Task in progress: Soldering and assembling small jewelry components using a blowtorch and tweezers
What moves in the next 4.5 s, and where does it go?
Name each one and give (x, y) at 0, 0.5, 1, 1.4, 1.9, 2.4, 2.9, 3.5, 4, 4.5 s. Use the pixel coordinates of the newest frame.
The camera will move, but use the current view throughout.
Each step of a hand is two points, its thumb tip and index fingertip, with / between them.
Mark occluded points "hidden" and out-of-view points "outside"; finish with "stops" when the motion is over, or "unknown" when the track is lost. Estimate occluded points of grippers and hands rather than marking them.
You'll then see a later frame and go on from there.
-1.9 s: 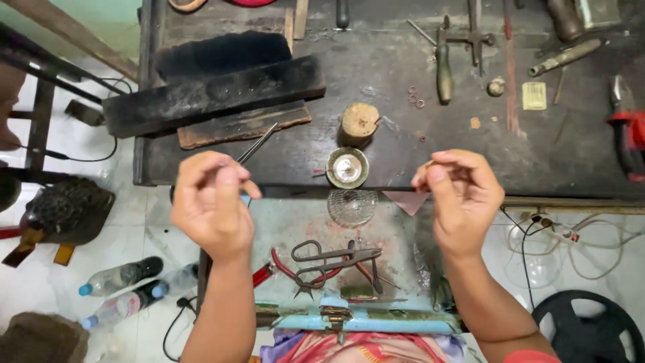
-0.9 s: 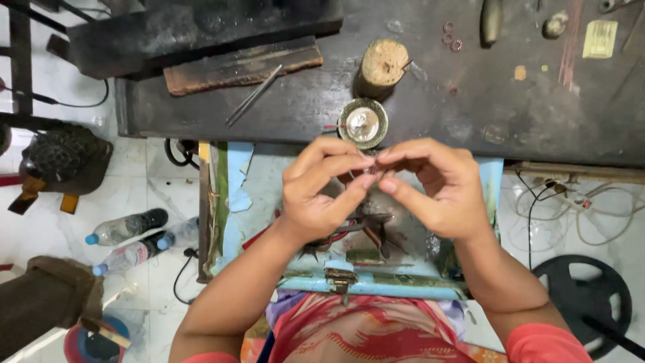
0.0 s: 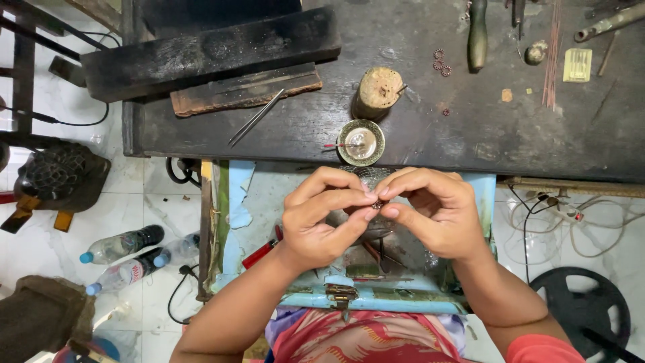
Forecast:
small copper filigree bead: (377, 204) (377, 207) (379, 216) (376, 223) (374, 226) (373, 226) (374, 223) (373, 202) (375, 200) (375, 197)
left hand: (374, 207)/(373, 199) (371, 208)/(373, 199) (372, 216)/(371, 209) (368, 222)/(367, 216) (367, 226)/(366, 219) (368, 226)/(365, 220) (368, 221)/(366, 216) (362, 202)/(366, 195) (363, 200)/(370, 192) (363, 196)/(370, 188)
right hand: (384, 206)/(387, 199) (383, 208)/(389, 206) (385, 215)/(389, 213) (380, 222)/(386, 222) (380, 223)/(384, 224) (380, 223)/(385, 226) (381, 219)/(386, 222) (382, 203)/(382, 201) (385, 197)/(382, 192) (386, 201)/(383, 189)

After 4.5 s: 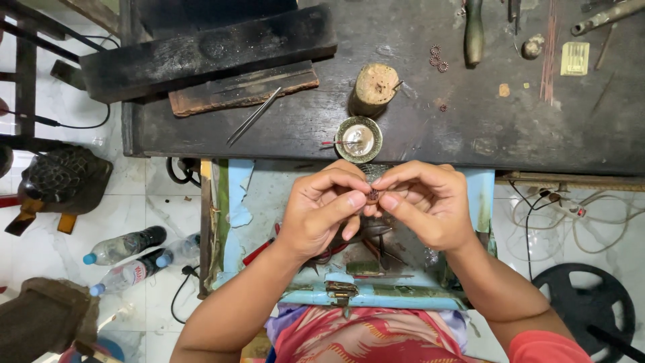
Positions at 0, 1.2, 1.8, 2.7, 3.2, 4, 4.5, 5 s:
small copper filigree bead: (373, 196) (374, 223) (374, 228) (376, 229) (377, 228) (378, 227) (377, 227) (377, 219)
left hand: (361, 194)/(367, 187) (368, 217)/(366, 213) (370, 222)/(367, 218) (370, 223)/(368, 219) (371, 223)/(369, 219) (373, 222)/(370, 221) (373, 220)/(368, 218) (371, 214)/(367, 213)
right hand: (383, 199)/(381, 188) (372, 230)/(386, 218) (374, 235)/(387, 225) (375, 235)/(388, 229) (377, 234)/(390, 227) (378, 235)/(391, 228) (377, 236)/(390, 222) (379, 225)/(388, 216)

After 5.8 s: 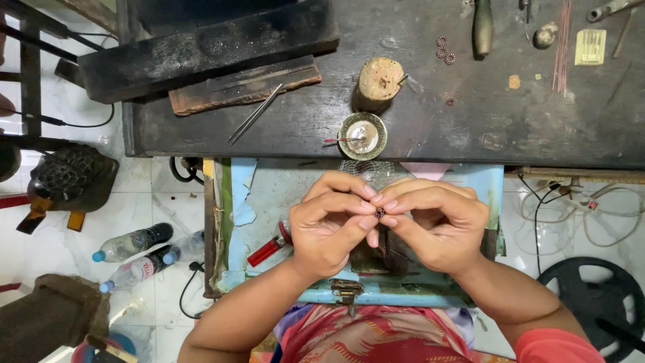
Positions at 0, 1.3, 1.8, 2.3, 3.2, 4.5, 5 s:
small copper filigree bead: (379, 213) (378, 208) (379, 188) (388, 189) (419, 193) (404, 144) (400, 146)
left hand: (372, 214)/(370, 207) (370, 209)/(368, 203) (368, 198)/(370, 180) (351, 176)/(349, 155) (340, 148)/(337, 132) (338, 139)/(338, 137) (338, 137)/(338, 142)
right hand: (383, 216)/(392, 213) (380, 209)/(389, 211) (387, 199)/(392, 187) (378, 206)/(391, 179) (430, 196)/(419, 186) (407, 152)/(409, 139) (403, 155)/(405, 145)

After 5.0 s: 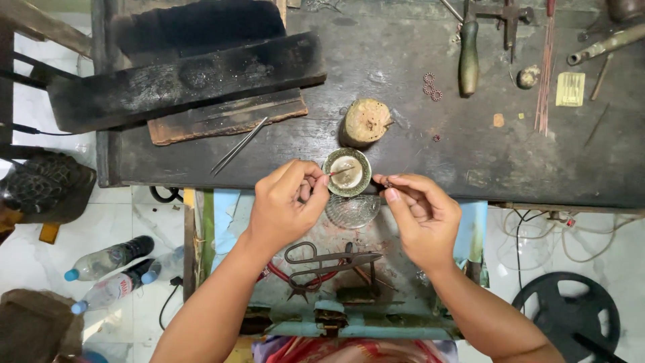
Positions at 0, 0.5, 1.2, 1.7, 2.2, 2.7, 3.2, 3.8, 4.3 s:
small copper filigree bead: (386, 183) (384, 187) (379, 187) (376, 194) stops
thin applicator stick with red end: (338, 172) (338, 175) (340, 182) (348, 195) stops
left hand: (322, 177)/(323, 183) (326, 176)/(324, 185) (326, 182)/(323, 191) (332, 193)/(330, 199) stops
right hand: (389, 191)/(392, 181) (387, 194)/(387, 182) (382, 194)/(383, 185) (378, 197)/(379, 191) stops

